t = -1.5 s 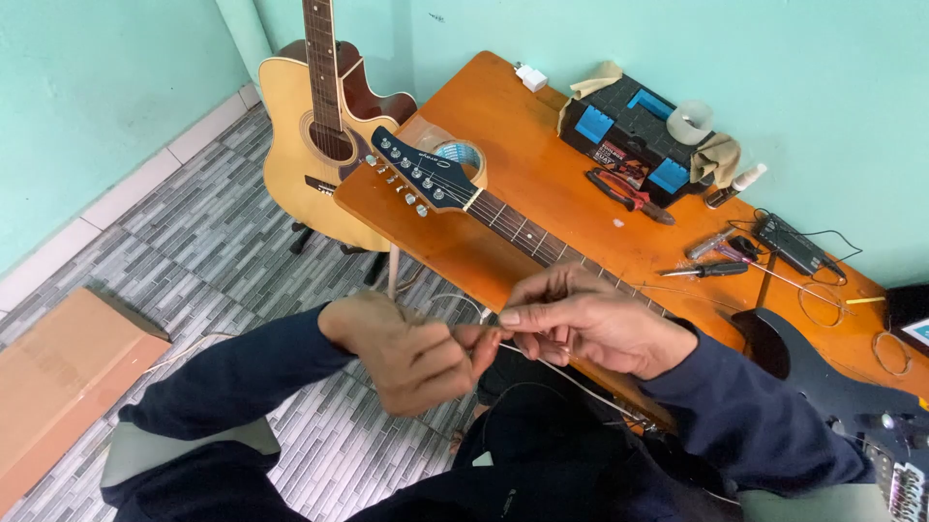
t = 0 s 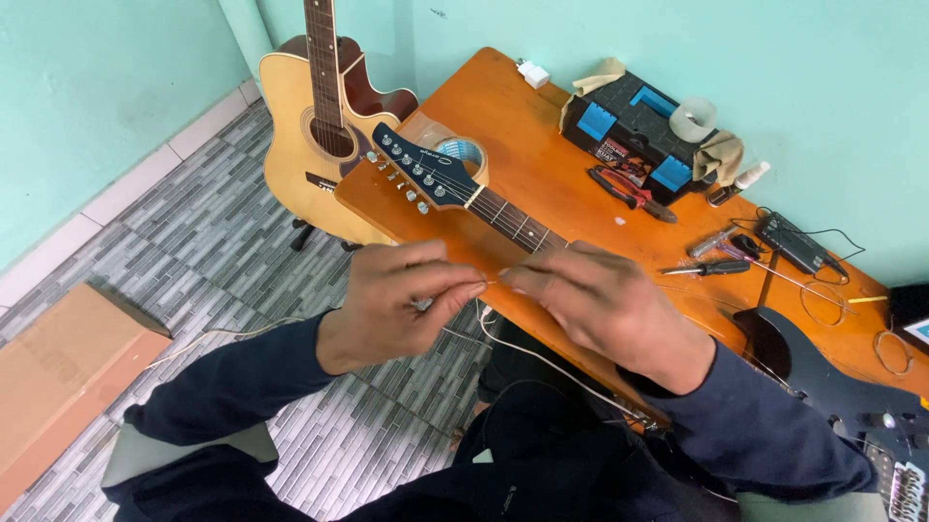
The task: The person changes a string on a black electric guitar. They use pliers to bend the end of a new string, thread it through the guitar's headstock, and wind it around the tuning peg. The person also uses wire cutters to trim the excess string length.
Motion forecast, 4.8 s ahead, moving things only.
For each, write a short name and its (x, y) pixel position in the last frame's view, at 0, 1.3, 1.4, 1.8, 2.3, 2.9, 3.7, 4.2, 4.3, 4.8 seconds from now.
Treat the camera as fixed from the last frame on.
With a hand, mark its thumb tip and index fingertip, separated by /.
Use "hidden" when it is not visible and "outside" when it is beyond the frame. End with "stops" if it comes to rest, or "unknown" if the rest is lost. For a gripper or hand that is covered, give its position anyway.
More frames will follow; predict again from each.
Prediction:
thin metal guitar string: (492, 280) (499, 292) (498, 286) (498, 283) (500, 286) (502, 290) (499, 284) (436, 211) (413, 203) (397, 212)
left hand: (478, 283)/(482, 285) (499, 296)/(497, 291) (495, 297)/(495, 291) (497, 293)/(494, 288) (498, 297)/(495, 289) (504, 295)/(503, 293) (499, 288)/(497, 284) (423, 204)/(424, 198) (404, 194)/(402, 191) (397, 218)/(396, 213)
right hand: (521, 289)/(500, 286) (515, 299)/(500, 300) (516, 304)/(498, 299) (517, 293)/(501, 290) (521, 300)/(509, 297) (531, 326)/(515, 305) (524, 291)/(504, 297) (460, 226)/(453, 224) (434, 215)/(429, 212) (402, 218)/(398, 216)

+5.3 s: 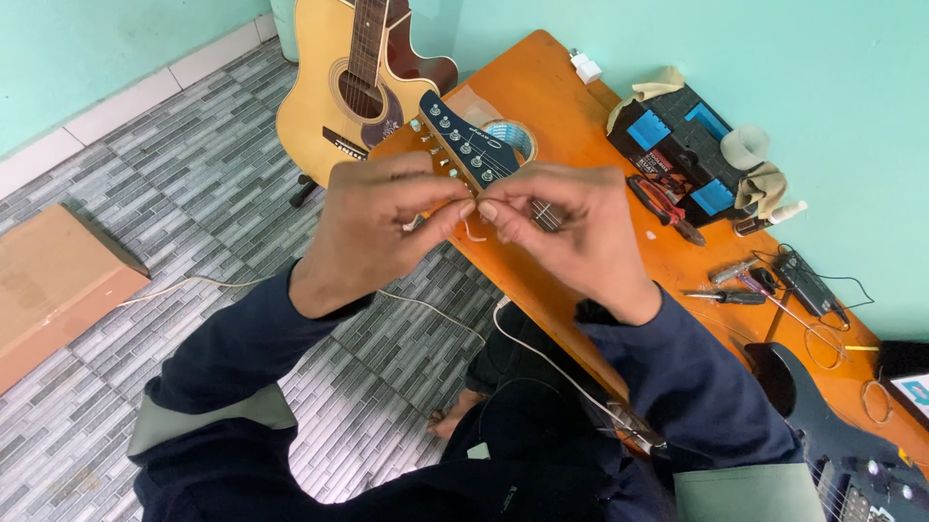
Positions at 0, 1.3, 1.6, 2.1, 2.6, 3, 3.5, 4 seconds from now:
thin metal guitar string: (476, 206) (463, 219) (466, 228) (474, 218) (444, 200) (498, 293) (618, 423) (584, 448)
left hand: (464, 200)/(479, 197) (460, 226)/(460, 218) (435, 223)/(464, 228) (455, 220)/(455, 221) (434, 190)/(440, 204) (494, 304)/(500, 305) (600, 429)/(598, 439) (470, 381)/(476, 380)
right hand: (484, 211)/(478, 206) (479, 224)/(470, 217) (472, 239)/(463, 238) (497, 225)/(484, 226) (472, 228)/(463, 210) (519, 263)/(521, 279) (654, 447)/(643, 432) outside

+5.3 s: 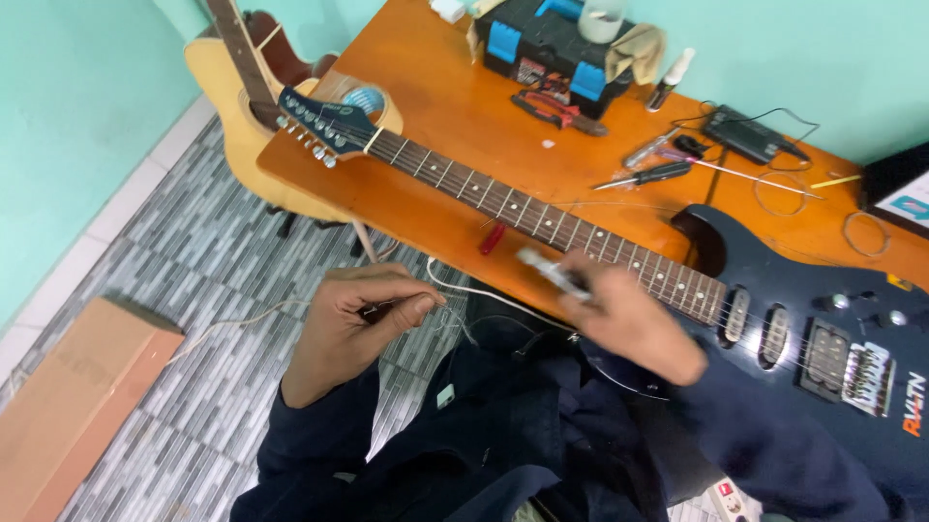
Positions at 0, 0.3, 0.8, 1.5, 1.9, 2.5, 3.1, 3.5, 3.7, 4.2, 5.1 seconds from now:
thin metal guitar string: (450, 316) (611, 293) (748, 319) (711, 375) (719, 381) (758, 409) (739, 412) (736, 409) (733, 406) (727, 402) (723, 388)
silver slip-joint pliers: (559, 276) (758, 324) outside outside (816, 464) (823, 430) (784, 442) (774, 441) (772, 436) (759, 429) (751, 409)
left hand: (433, 293)/(445, 302) (602, 278)/(611, 292) (755, 301)/(751, 300) (706, 347)/(695, 359) (720, 361)/(721, 368) (757, 392)/(740, 401) (750, 398)/(738, 416) (744, 396)/(734, 414) (740, 396)/(728, 411) (743, 393)/(728, 410) (745, 383)/(753, 379)
right hand: (566, 303)/(560, 285) (695, 334)/(725, 344) (866, 470)/(870, 475) (920, 476)/(877, 463) (782, 463)/(760, 466) (761, 414)/(777, 422) (780, 451)/(748, 448) (773, 441)/(743, 441) (772, 439)/(745, 439) (765, 435)/(738, 417) (767, 426)/(752, 387)

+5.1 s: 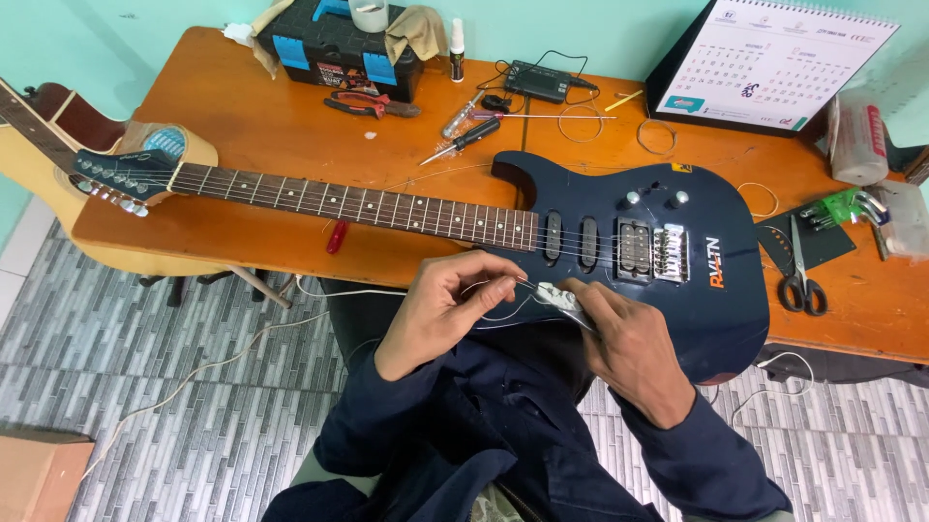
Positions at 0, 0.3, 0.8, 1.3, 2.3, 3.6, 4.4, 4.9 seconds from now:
thin metal guitar string: (524, 293) (527, 297) (529, 297) (529, 295) (511, 308) (491, 285) (490, 276) (478, 291)
silver slip-joint pliers: (568, 304) (561, 310) (586, 295) (584, 294) (557, 303) (549, 271) (558, 278) (556, 277)
left hand: (514, 279)/(526, 275) (531, 289)/(532, 286) (529, 283)/(530, 282) (527, 280)/(531, 277) (514, 308)/(518, 299) (482, 274)/(490, 277) (487, 264)/(489, 259) (473, 281)/(476, 287)
right hand: (584, 314)/(559, 285) (581, 320)/(554, 287) (534, 307)/(533, 283) (534, 298)/(537, 278) (535, 299)/(528, 296) (581, 286)/(566, 282) (494, 277)/(513, 272) (581, 297)/(538, 294)

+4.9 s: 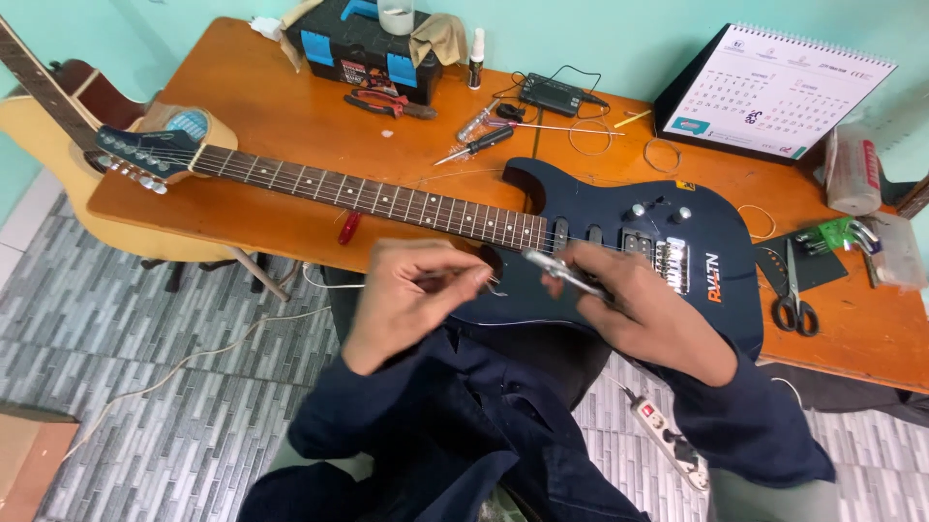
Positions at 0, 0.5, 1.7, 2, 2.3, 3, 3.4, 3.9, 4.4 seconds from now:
thin metal guitar string: (492, 283) (397, 264) (442, 272) (446, 271) (447, 271) (452, 273) (460, 330) (466, 337) (461, 338)
silver slip-joint pliers: (566, 276) (466, 258) (483, 284) (483, 285) (484, 285) (490, 285) (495, 307) (497, 317) (493, 316)
left hand: (488, 273)/(490, 279) (390, 249)/(389, 258) (439, 255)/(438, 263) (444, 259)/(442, 267) (443, 262)/(443, 266) (447, 262)/(450, 266) (452, 321)/(454, 335) (465, 343)/(465, 341) (460, 346)/(461, 338)
right hand: (589, 296)/(548, 291) (470, 284)/(440, 280) (507, 300)/(473, 277) (505, 301)/(476, 279) (503, 299)/(477, 283) (510, 300)/(488, 281) (540, 278)/(506, 281) (530, 290)/(502, 289) (534, 281)/(500, 285)

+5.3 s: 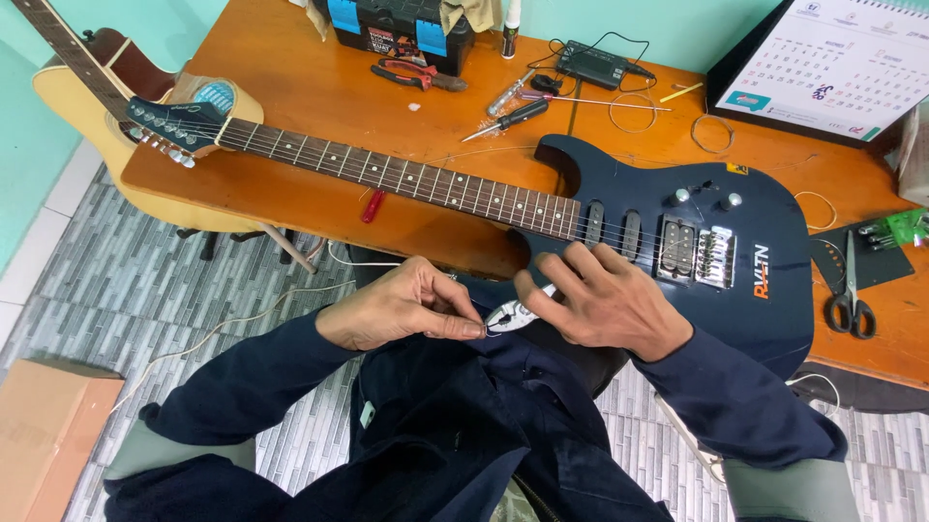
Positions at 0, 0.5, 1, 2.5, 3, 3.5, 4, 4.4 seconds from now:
thin metal guitar string: (486, 331) (436, 325) (442, 306) (454, 286) (477, 307) (451, 329) (461, 341) (462, 301)
silver slip-joint pliers: (521, 310) (470, 303) (479, 294) (491, 287) (515, 287) (497, 305) (498, 314) (502, 293)
left hand: (485, 339)/(485, 332) (438, 333)/(438, 327) (427, 309)/(440, 310) (452, 290)/(443, 304) (428, 266)/(457, 247) (449, 326)/(461, 324) (467, 346)/(469, 336) (482, 301)/(468, 303)
right hand: (568, 279)/(526, 279) (513, 275)/(475, 276) (525, 275)/(490, 269) (531, 276)/(500, 264) (544, 276)/(513, 264) (528, 286)/(497, 278) (538, 287)/(499, 289) (548, 279)/(513, 272)

